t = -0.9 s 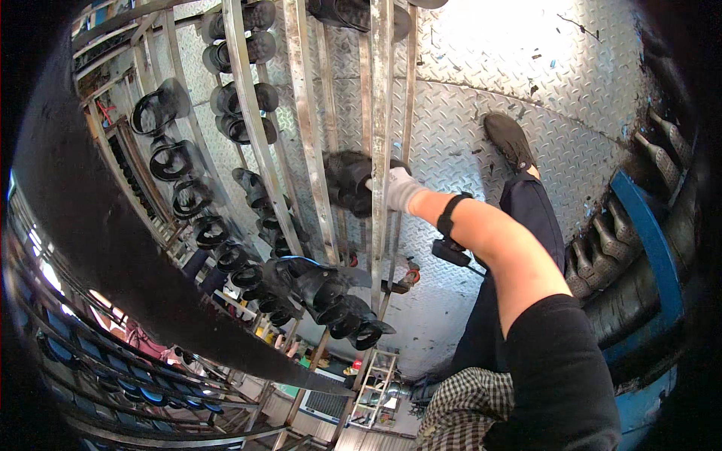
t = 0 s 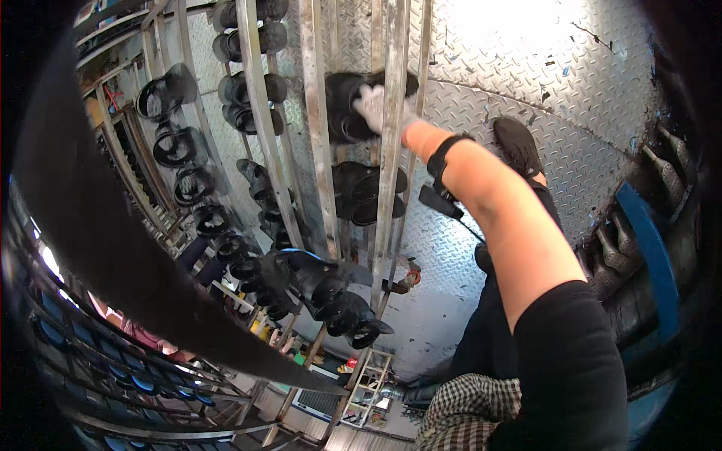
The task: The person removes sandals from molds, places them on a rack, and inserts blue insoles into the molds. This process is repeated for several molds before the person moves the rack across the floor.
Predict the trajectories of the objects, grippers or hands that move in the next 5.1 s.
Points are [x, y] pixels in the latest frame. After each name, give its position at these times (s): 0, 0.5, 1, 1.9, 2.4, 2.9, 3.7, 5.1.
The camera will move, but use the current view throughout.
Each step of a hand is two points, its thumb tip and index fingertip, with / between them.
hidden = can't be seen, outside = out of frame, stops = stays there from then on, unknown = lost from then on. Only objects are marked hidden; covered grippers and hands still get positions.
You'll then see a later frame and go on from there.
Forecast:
pair of black sandals: [361, 105] [375, 168] [375, 168] hidden hidden hidden hidden hidden
left hand: outside outside outside [503, 369]/[508, 364] [469, 378]/[472, 369] [428, 395]/[429, 389] [369, 392]/[370, 387] [334, 378]/[337, 374]
right hand: [354, 110]/[360, 107] [428, 218]/[425, 196] [488, 190]/[478, 169] [413, 356]/[417, 345] [386, 337]/[389, 333] [369, 352]/[370, 347] [355, 362]/[353, 355] [301, 354]/[303, 352]

